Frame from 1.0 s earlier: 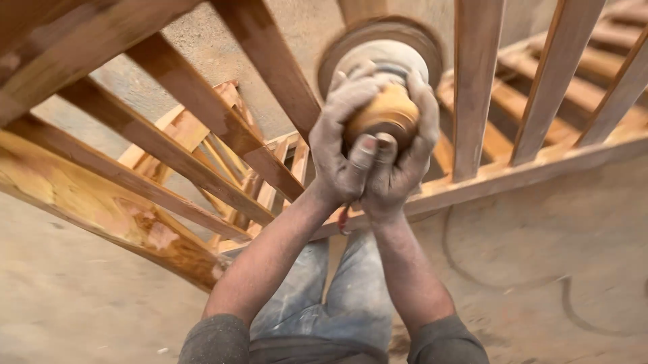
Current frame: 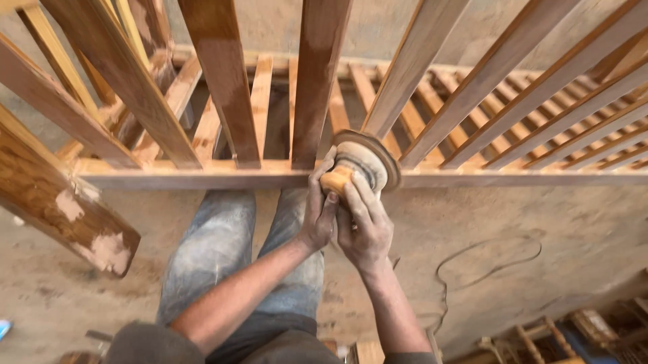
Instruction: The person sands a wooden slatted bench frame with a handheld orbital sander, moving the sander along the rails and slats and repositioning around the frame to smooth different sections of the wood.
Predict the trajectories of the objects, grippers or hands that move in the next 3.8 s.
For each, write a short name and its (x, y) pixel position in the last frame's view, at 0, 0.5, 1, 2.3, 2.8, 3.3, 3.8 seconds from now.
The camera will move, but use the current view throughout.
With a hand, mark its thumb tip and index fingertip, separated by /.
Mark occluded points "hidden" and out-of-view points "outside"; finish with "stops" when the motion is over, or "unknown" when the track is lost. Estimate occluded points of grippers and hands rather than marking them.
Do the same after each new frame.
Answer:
orange handheld orbital sander: (354, 171) (502, 35) (385, 147) (383, 138) (417, 105) (504, 50) (350, 261)
left hand: (336, 194)/(331, 160) (527, 74)/outside (402, 189)/(388, 150) (403, 174)/(378, 138) (437, 146)/(409, 100) (485, 51)/(447, 47) (378, 341)/(342, 286)
right hand: (346, 202)/(349, 184) (516, 37)/outside (394, 187)/(413, 153) (398, 172)/(415, 142) (438, 142)/(464, 110) (495, 36)/(515, 27) (357, 275)/(368, 245)

